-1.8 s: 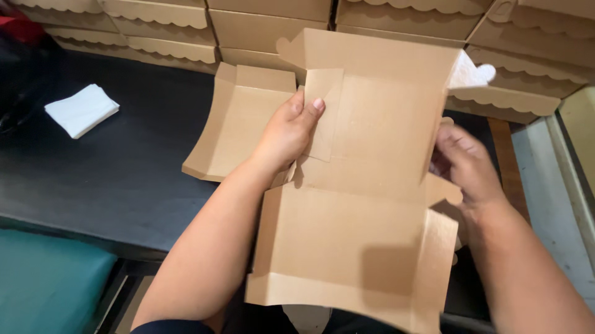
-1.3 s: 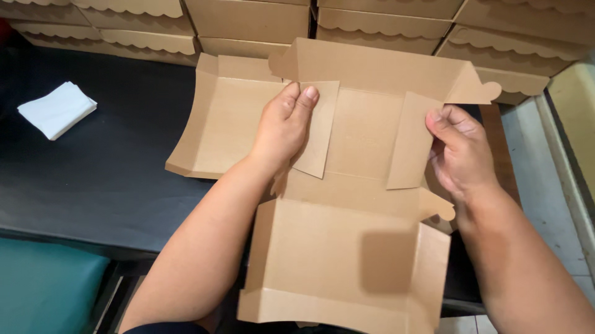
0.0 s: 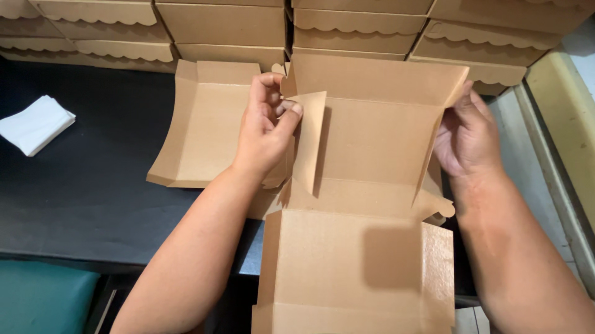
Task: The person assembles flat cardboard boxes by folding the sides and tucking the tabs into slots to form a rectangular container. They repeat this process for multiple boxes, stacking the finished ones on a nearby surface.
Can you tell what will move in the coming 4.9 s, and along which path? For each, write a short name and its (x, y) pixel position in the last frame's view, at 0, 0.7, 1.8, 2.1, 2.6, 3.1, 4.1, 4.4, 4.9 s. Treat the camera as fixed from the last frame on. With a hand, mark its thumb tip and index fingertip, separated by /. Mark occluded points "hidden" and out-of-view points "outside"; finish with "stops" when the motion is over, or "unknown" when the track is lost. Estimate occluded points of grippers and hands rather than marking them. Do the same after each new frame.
brown cardboard box with hinged lid: (361, 199) (367, 212) (351, 198) (356, 189) (350, 174) (334, 162) (340, 87) (344, 81) (367, 62)
left hand: (297, 108)/(288, 82) (297, 98)/(305, 84) (269, 102)/(289, 70) (309, 130)/(304, 85) (279, 102)/(269, 69) (249, 80)/(244, 56) (269, 86)/(278, 81) (257, 82)/(283, 83) (295, 95)/(301, 98)
right hand: (467, 87)/(441, 75) (440, 92)/(429, 101) (404, 117)/(415, 88) (416, 113)/(434, 78) (434, 103)/(417, 95) (394, 140)/(392, 136) (438, 119)/(409, 105) (411, 118)/(406, 106) (435, 101)/(434, 102)

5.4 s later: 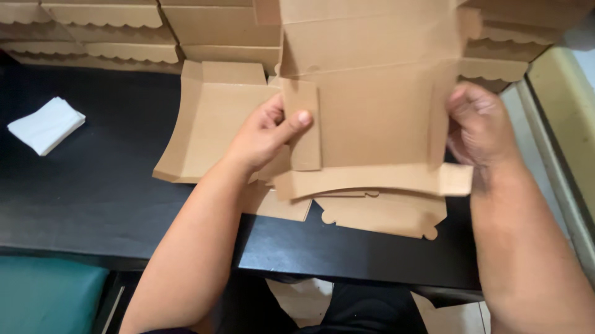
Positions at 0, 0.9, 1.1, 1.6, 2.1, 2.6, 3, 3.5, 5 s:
brown cardboard box with hinged lid: (370, 51) (379, 99) (360, 87) (322, 47) (302, 40) (276, 42) (286, 41) (292, 47) (286, 127)
left hand: (305, 110)/(312, 97) (267, 89)/(278, 73) (261, 83)/(272, 69) (288, 93)/(294, 83) (316, 106)/(319, 98) (302, 96)/(322, 92) (319, 128)/(312, 103) (324, 132)/(323, 109) (351, 151)/(349, 152)
right hand: (455, 90)/(439, 91) (433, 136)/(409, 127) (432, 126)/(405, 126) (431, 109)/(423, 107) (349, 183)/(359, 126) (379, 135)/(365, 143) (394, 120)/(396, 105) (384, 129)/(386, 112) (359, 185)/(373, 166)

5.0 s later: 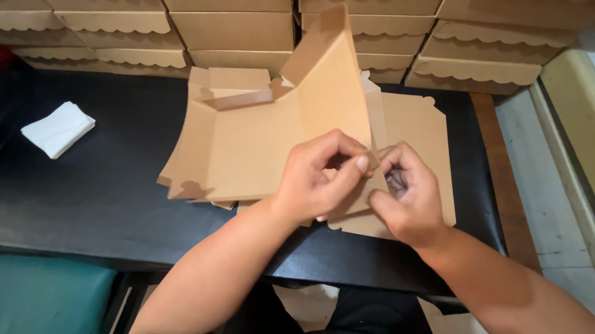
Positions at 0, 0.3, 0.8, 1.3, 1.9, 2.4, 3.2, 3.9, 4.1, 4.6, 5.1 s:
brown cardboard box with hinged lid: (293, 130) (291, 110) (307, 110) (308, 102) (311, 104) (309, 104) (305, 114) (291, 115) (299, 108) (301, 110) (303, 116)
left hand: (359, 155)/(357, 156) (357, 135)/(355, 129) (357, 133)/(350, 127) (371, 150)/(364, 143) (373, 154)/(361, 149) (373, 153)/(362, 147) (368, 156)/(360, 152) (374, 153)/(378, 142) (371, 144)/(374, 135) (361, 151)/(368, 145) (370, 140)/(371, 139)
right hand: (367, 188)/(382, 169) (379, 152)/(386, 135) (393, 147)/(391, 142) (384, 153)/(387, 147) (386, 155)/(386, 149) (387, 152)/(389, 150) (381, 151)/(385, 151) (395, 151)/(400, 145) (387, 142)/(392, 138) (386, 157)/(392, 147) (386, 147)/(392, 138)

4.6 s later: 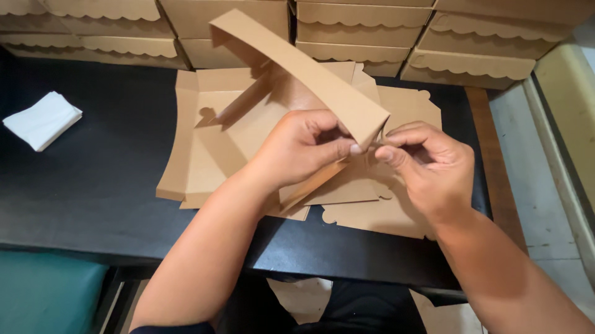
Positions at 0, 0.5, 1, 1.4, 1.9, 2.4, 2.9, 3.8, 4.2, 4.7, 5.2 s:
brown cardboard box with hinged lid: (293, 102) (295, 108) (294, 108) (294, 108) (294, 110) (295, 110) (297, 111) (295, 103) (320, 110) (383, 128) (371, 184)
left hand: (355, 145)/(361, 138) (363, 134)/(365, 132) (362, 126)/(363, 120) (366, 131)/(370, 120) (362, 132)/(369, 117) (358, 134)/(368, 116) (358, 137)/(361, 114) (362, 142)/(354, 130) (280, 72)/(224, 23) (255, 77)/(272, 70) (322, 110)/(299, 61)
right hand: (380, 151)/(386, 141) (379, 141)/(386, 131) (380, 138)/(386, 133) (380, 138)/(388, 133) (370, 146)/(377, 136) (368, 152)/(371, 137) (369, 144)/(386, 127) (355, 144)/(373, 115) (412, 121)/(415, 83) (522, 62)/(495, 52) (457, 89)/(466, 62)

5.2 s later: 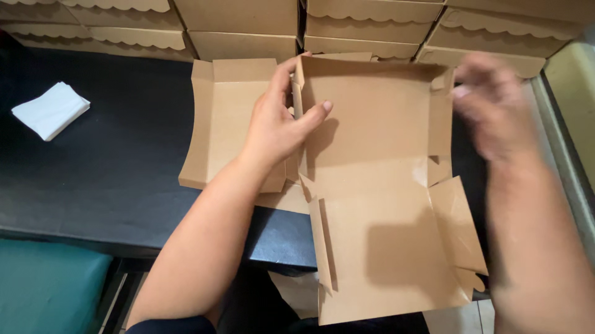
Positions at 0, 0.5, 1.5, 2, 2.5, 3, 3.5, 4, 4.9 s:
brown cardboard box with hinged lid: (377, 181) (393, 186) (390, 180) (378, 178) (375, 180) (386, 187) (394, 184) (390, 189) (386, 198)
left hand: (330, 106)/(308, 56) (371, 146)/(380, 82) (360, 123)/(357, 116) (345, 109)/(344, 107) (338, 103)/(334, 103) (344, 112)/(340, 108) (346, 113)/(345, 108) (347, 116)/(342, 109) (346, 125)/(356, 83)
right hand: (465, 89)/(474, 62) (403, 150)/(394, 119) (390, 131)/(391, 129) (366, 115)/(367, 114) (357, 112)/(355, 110) (360, 117)/(361, 108) (361, 118)/(362, 110) (362, 113)/(364, 106) (363, 126)/(356, 109)

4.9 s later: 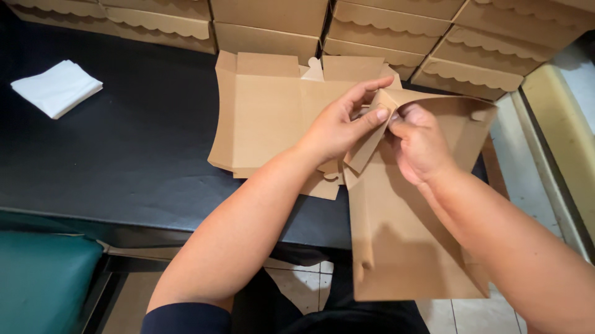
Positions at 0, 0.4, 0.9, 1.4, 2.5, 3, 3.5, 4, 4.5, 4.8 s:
brown cardboard box with hinged lid: (414, 181) (417, 186) (432, 190) (402, 152) (358, 138) (351, 132) (353, 138) (350, 107) (341, 126) (329, 130)
left hand: (385, 114)/(390, 79) (376, 109)/(379, 83) (398, 162)/(382, 86) (356, 95)/(344, 61) (394, 112)/(391, 100) (369, 83)/(373, 69) (402, 163)/(392, 96) (403, 157)/(407, 124) (381, 110)/(378, 98) (384, 122)/(381, 111)
right hand: (390, 119)/(384, 104) (383, 117)/(384, 124) (403, 100)/(403, 109) (514, 104)/(511, 102) (379, 152)/(418, 95) (400, 174)/(408, 110) (389, 164)/(402, 100) (422, 112)/(430, 92) (406, 103)/(398, 78) (404, 111)/(420, 95)

